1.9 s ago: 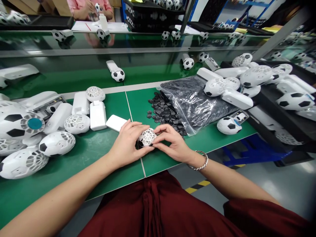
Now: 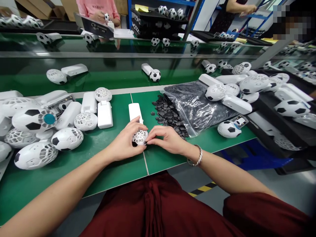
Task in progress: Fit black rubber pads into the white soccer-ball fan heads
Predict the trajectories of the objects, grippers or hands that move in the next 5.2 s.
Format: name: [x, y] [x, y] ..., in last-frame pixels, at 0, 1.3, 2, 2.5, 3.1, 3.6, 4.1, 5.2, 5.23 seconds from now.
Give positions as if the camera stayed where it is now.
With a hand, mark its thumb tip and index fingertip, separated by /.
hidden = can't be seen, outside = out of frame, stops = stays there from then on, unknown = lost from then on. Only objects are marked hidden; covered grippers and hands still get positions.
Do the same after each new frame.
white soccer-ball handheld fan: [138, 129] [135, 125] [137, 124] [149, 101] [186, 70] stops
white soccer-ball handheld fan: [64, 74] [64, 74] [64, 74] [64, 74] [128, 69] [138, 105] [139, 133] [143, 134] [143, 134]
small black rubber pad: hidden [150, 119] [139, 133] hidden hidden hidden hidden hidden hidden
left hand: [144, 145]/[148, 133] [137, 142]/[141, 125] [140, 136]/[141, 125] [145, 111]/[145, 102] [131, 70]/[128, 66] [146, 111]/[142, 103] [129, 135]/[145, 131] [146, 139]/[150, 119] [146, 139]/[150, 119]
right hand: [148, 144]/[148, 144] [152, 118]/[149, 116] [141, 133]/[142, 133] [151, 124]/[153, 118] [165, 122]/[162, 123] [162, 121]/[159, 119] [161, 127]/[160, 126] [157, 136]/[155, 135] [157, 136]/[154, 134]

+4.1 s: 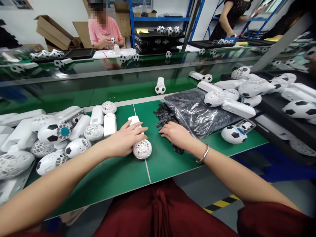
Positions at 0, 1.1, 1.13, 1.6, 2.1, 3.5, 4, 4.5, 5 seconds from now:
white soccer-ball handheld fan: [140, 141] [143, 142] [143, 142] [138, 141] [137, 144] [144, 137] [147, 140] [141, 136] [140, 134]
left hand: [131, 144]/[146, 139] [147, 147]/[151, 127] [147, 146]/[151, 127] [148, 152]/[150, 127] [150, 151]/[149, 127] [149, 146]/[152, 129] [142, 143]/[158, 139] [150, 153]/[151, 131] [150, 150]/[151, 133]
right hand: [162, 135]/[161, 134] [157, 144]/[155, 143] [157, 144]/[154, 142] unknown

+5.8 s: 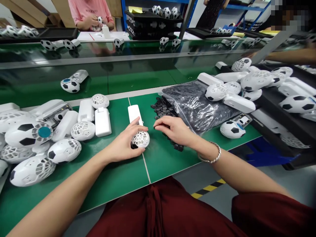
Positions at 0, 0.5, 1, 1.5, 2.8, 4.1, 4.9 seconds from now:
small black rubber pad: [155, 128] [145, 145] hidden hidden hidden hidden hidden
small black rubber pad: hidden hidden hidden [151, 130] [138, 142] stops
left hand: [143, 148]/[149, 133] [145, 147]/[149, 134] [147, 149]/[148, 136] [134, 150]/[140, 132] [139, 145]/[139, 133] [138, 149]/[137, 133] [140, 147]/[136, 138]
right hand: [156, 127]/[154, 128] [146, 144]/[149, 145] [156, 120]/[155, 120] [152, 128]/[150, 128] [140, 141]/[139, 142] [138, 139]/[144, 145] [138, 141]/[143, 148]

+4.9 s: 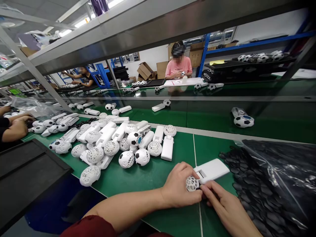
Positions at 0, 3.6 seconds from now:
white soccer-ball handheld fan: [201, 178] [305, 151]
left hand: [202, 194]/[200, 181] outside
right hand: [202, 186]/[204, 198] outside/[283, 151]

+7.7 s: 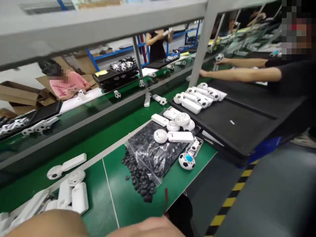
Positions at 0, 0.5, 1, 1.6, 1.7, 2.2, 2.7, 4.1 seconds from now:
white soccer-ball handheld fan: [78, 188] [78, 188] [81, 187] [104, 195] [105, 197] [107, 194] [107, 194] [111, 191]

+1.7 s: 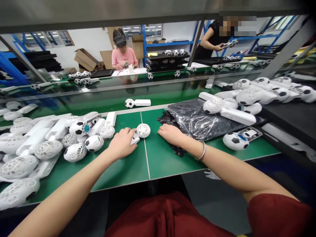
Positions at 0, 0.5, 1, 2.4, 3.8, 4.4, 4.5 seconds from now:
white soccer-ball handheld fan: [138, 135] [141, 134] [141, 134] [145, 134] [140, 131] stops
small black rubber pad: hidden hidden [147, 133] [145, 138] [140, 134] stops
small black rubber pad: hidden hidden hidden hidden [148, 136] [153, 141] [152, 140]
left hand: [135, 143]/[137, 129] [140, 135]/[150, 121] [146, 137]/[146, 122] [140, 134]/[153, 127] [144, 140]/[149, 124] [149, 139]/[149, 125] [149, 139]/[149, 125]
right hand: [161, 134]/[161, 136] [161, 130]/[159, 131] [149, 132]/[149, 134] [157, 119]/[157, 120] [149, 135]/[148, 135] [154, 136]/[154, 136] [154, 140]/[154, 138]

